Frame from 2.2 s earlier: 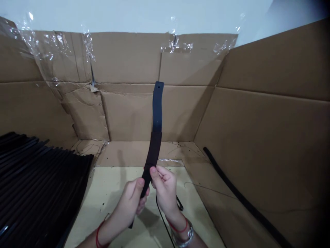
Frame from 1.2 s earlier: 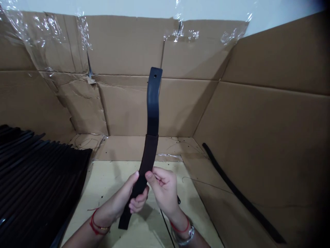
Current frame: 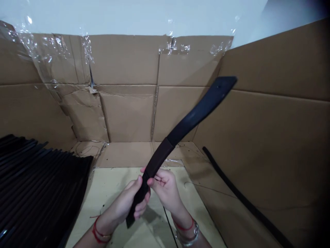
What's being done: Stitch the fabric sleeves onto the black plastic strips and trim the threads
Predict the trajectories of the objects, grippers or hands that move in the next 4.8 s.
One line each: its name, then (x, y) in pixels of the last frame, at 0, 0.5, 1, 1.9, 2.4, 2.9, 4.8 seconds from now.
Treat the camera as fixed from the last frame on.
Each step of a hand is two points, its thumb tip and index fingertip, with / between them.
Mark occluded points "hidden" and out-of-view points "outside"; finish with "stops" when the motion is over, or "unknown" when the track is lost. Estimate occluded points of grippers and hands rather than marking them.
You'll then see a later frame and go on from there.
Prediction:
curved black strip with dark brown wrapping: (164, 149) (151, 145) (150, 160) (157, 147) (153, 152) (157, 148) (167, 148)
thin dark cord: (169, 223) (169, 221) (167, 217) (168, 217) (168, 224) (163, 222) (166, 229)
left hand: (141, 173)/(146, 194) (144, 178)/(145, 190) (137, 173)/(147, 198) (141, 172)/(148, 190) (142, 178)/(149, 193) (138, 172)/(144, 187) (138, 174)/(143, 178)
right hand: (145, 178)/(140, 172) (146, 173)/(143, 177) (149, 172)/(140, 176) (147, 173)/(144, 180) (145, 174)/(145, 186) (143, 173)/(141, 180) (140, 176)/(137, 172)

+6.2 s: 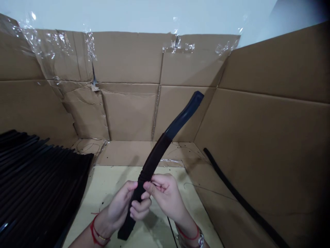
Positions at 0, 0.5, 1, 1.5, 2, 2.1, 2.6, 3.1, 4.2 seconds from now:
curved black strip with dark brown wrapping: (157, 153) (160, 150) (159, 156) (161, 156) (167, 158) (163, 158) (160, 157) (155, 154) (147, 155)
thin dark cord: (172, 230) (171, 241) (173, 242) (169, 241) outside outside (164, 238) (163, 226) (166, 218)
left hand: (138, 182)/(142, 199) (134, 179)/(138, 210) (135, 184)/(139, 203) (136, 183)/(131, 214) (134, 183)/(131, 223) (134, 181)/(138, 218) (136, 180)/(137, 213) (138, 176)/(144, 190) (138, 171)/(144, 192)
right hand: (140, 185)/(140, 190) (141, 184)/(142, 196) (138, 188)/(148, 205) (140, 186)/(146, 204) (138, 198)/(154, 217) (140, 193)/(147, 212) (141, 184)/(143, 199) (145, 172)/(143, 183) (145, 170)/(142, 179)

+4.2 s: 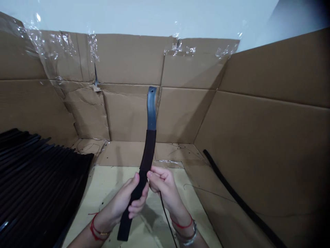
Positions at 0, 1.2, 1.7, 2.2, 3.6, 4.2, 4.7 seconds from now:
curved black strip with dark brown wrapping: (148, 155) (143, 153) (143, 152) (145, 151) (157, 149) (151, 150) (155, 151)
thin dark cord: (167, 217) (168, 229) (163, 231) (166, 234) (168, 225) stops
left hand: (140, 171)/(145, 191) (135, 172)/(136, 196) (136, 171)/(139, 194) (136, 170)/(139, 195) (140, 174)/(142, 192) (151, 183)/(147, 179) (141, 176)/(144, 189)
right hand: (146, 170)/(143, 179) (143, 177)/(142, 187) (144, 171)/(141, 176) (146, 171)/(142, 176) (144, 173)/(141, 178) (145, 174)/(141, 177) (146, 171)/(142, 178)

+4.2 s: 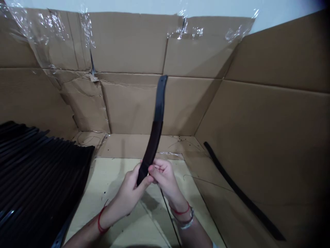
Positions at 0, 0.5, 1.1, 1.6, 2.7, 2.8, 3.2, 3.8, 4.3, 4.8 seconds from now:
curved black strip with dark brown wrapping: (153, 143) (157, 143) (161, 142) (151, 144) (161, 142) (160, 139) (147, 145) (149, 140) (146, 148) (158, 151)
thin dark cord: (169, 214) (171, 216) (173, 220) (178, 232) (174, 223) (171, 223) (173, 224) (173, 226) (172, 222) (170, 212)
left hand: (153, 176)/(149, 171) (143, 168)/(146, 180) (142, 166)/(147, 176) (144, 171)/(150, 188) (137, 163)/(142, 183) (137, 166)/(139, 196) (138, 165)/(145, 184) (139, 165)/(142, 191) (136, 165)/(136, 190) (137, 164)/(139, 190)
right hand: (147, 166)/(143, 169) (148, 164)/(144, 170) (147, 166)/(143, 163) (148, 170)/(143, 177) (144, 172)/(141, 177) (142, 182)/(137, 176) (142, 171)/(141, 175) (148, 167)/(151, 176) (146, 167)/(144, 172) (149, 166)/(143, 175)

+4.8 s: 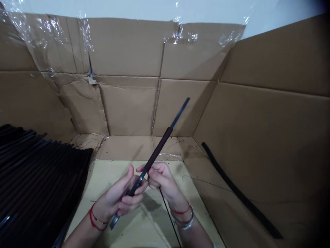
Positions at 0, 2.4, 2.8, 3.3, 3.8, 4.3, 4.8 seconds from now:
curved black strip with dark brown wrapping: (156, 153) (127, 131) (143, 138) (144, 143) (156, 144) (146, 137) (146, 143)
thin dark cord: (169, 214) (159, 214) (138, 215) (157, 209) (159, 211) (158, 211) (156, 208)
left hand: (136, 166)/(138, 192) (116, 151)/(120, 171) (131, 158)/(132, 175) (132, 161)/(136, 179) (136, 164)/(142, 183) (135, 161)/(138, 178) (138, 164)/(140, 180)
right hand: (147, 168)/(141, 177) (161, 181)/(158, 165) (134, 164)/(133, 168) (140, 160)/(144, 170) (140, 170)/(136, 164) (142, 159)/(142, 161) (143, 161)/(139, 163)

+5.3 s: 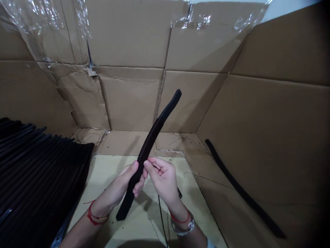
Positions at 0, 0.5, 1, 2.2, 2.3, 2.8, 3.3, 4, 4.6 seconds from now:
curved black strip with dark brown wrapping: (146, 148) (157, 136) (141, 130) (146, 144) (146, 144) (146, 143) (145, 140) (143, 146) (144, 146)
thin dark cord: (161, 217) (162, 215) (157, 217) (164, 219) (162, 215) (160, 217) (163, 228) (161, 224) (159, 225)
left hand: (138, 159)/(145, 177) (137, 158)/(145, 175) (129, 162)/(131, 184) (140, 163)/(140, 185) (139, 164)/(140, 185) (138, 162)/(146, 186) (137, 160)/(143, 175) (139, 163)/(140, 184) (133, 163)/(138, 188)
right hand: (143, 160)/(144, 168) (142, 164)/(140, 175) (140, 166)/(137, 164) (147, 164)/(145, 172) (147, 164)/(145, 170) (147, 163)/(141, 166) (147, 163)/(143, 169) (143, 163)/(139, 176) (141, 165)/(136, 172)

